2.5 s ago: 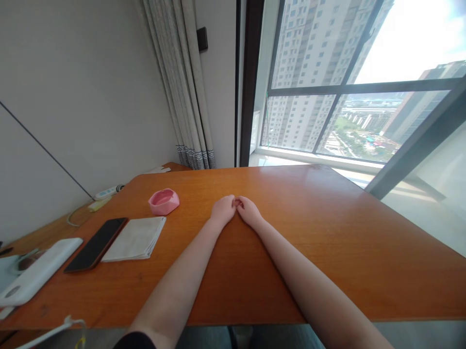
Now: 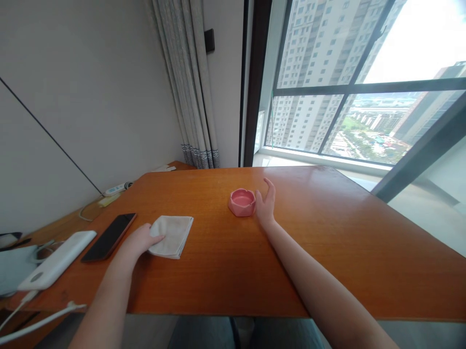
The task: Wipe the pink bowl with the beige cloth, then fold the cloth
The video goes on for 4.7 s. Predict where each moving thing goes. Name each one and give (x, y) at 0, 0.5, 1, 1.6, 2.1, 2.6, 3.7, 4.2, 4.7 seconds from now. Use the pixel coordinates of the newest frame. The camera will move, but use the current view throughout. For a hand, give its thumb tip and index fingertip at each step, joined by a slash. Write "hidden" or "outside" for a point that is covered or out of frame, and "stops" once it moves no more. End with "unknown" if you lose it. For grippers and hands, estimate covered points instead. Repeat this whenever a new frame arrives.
pink bowl: (242, 203) (242, 203) (242, 203) (237, 192) (236, 195) stops
beige cloth: (170, 236) (236, 190) (254, 180) (245, 195) (243, 198) (242, 202) (243, 199) (244, 201) (241, 205)
left hand: (165, 232)/(155, 225) (226, 186)/(220, 182) (232, 199)/(229, 192) (237, 198)/(239, 192) unknown

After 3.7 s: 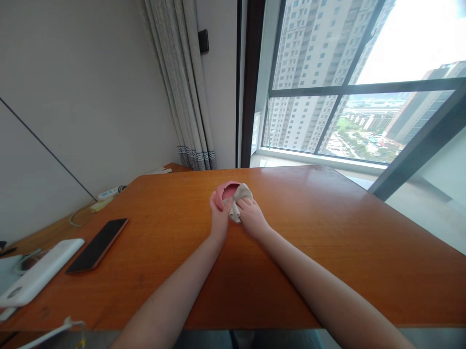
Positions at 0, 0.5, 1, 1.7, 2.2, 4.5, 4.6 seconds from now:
left hand: (228, 199)/(217, 191) (230, 202)/(223, 194) (228, 202)/(223, 190) (228, 200)/(221, 192) (230, 200)/(225, 193) (228, 203)/(229, 198) (228, 202)/(229, 199)

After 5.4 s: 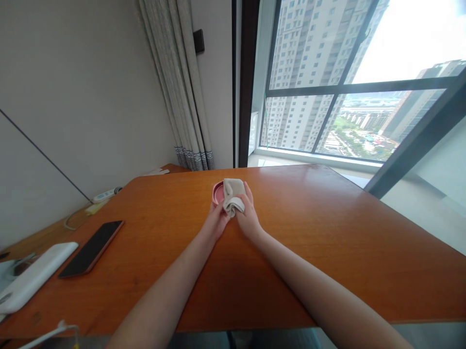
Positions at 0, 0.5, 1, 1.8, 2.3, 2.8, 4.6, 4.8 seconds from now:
pink bowl: (223, 195) (231, 208) (236, 210) (230, 206) (234, 214) (240, 216) (227, 199) (235, 201)
beige cloth: (234, 196) (239, 200) (240, 200) (235, 198) (238, 202) (243, 201) (240, 194) (247, 192)
left hand: (229, 199)/(224, 191) (227, 198)/(229, 192) (227, 197)/(230, 193) (227, 199)/(226, 195) (228, 199)/(232, 201) (234, 202)/(235, 202) (224, 197)/(222, 192) (235, 203)/(229, 194)
right hand: (233, 208)/(231, 202) (242, 202)/(239, 202) (241, 204)/(242, 205) (237, 207)/(233, 200) (241, 208)/(236, 205) (244, 201)/(239, 198) (242, 202)/(244, 188) (250, 202)/(250, 188)

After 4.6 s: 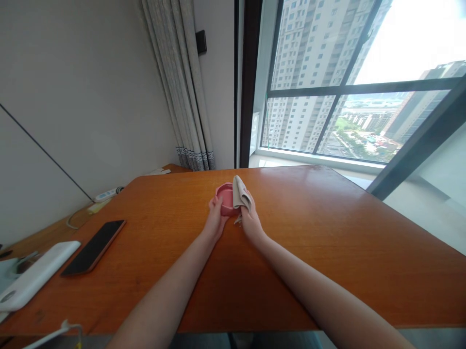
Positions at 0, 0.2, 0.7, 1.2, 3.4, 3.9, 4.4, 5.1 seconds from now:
pink bowl: (228, 199) (236, 201) (234, 199) (235, 203) (237, 204) (235, 204) stops
beige cloth: (241, 194) (248, 193) (249, 190) (250, 188) (252, 192) (249, 192) hidden hidden
left hand: (225, 197)/(223, 192) (237, 203)/(230, 194) (230, 198)/(227, 190) stops

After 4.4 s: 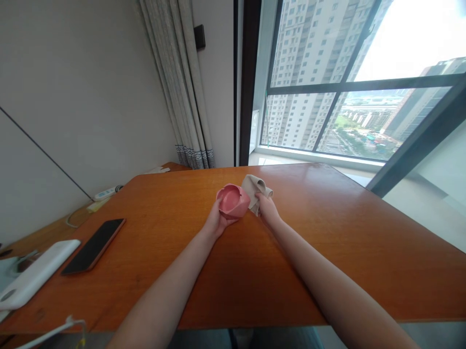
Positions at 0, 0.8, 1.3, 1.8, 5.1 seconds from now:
pink bowl: (233, 202) (232, 203) (238, 210) (241, 207) hidden
beige cloth: hidden hidden (250, 190) (256, 190) (240, 220)
left hand: (223, 196)/(230, 196) (223, 199)/(228, 198) (230, 202)/(231, 201) (232, 201)/(232, 206) (244, 227)/(244, 226)

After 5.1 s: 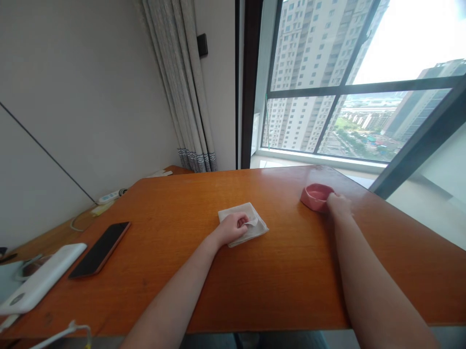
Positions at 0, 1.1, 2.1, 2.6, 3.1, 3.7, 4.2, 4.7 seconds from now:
beige cloth: (244, 223) (243, 207) (246, 216) (243, 216) (244, 213) (232, 214) (227, 214) (234, 211)
left hand: (248, 229)/(248, 228) (208, 203)/(199, 191) (239, 216)/(235, 206) (221, 208)/(221, 202) (218, 210)/(213, 212) (204, 211)/(201, 209) (198, 209)/(196, 200) (247, 217)/(248, 213)

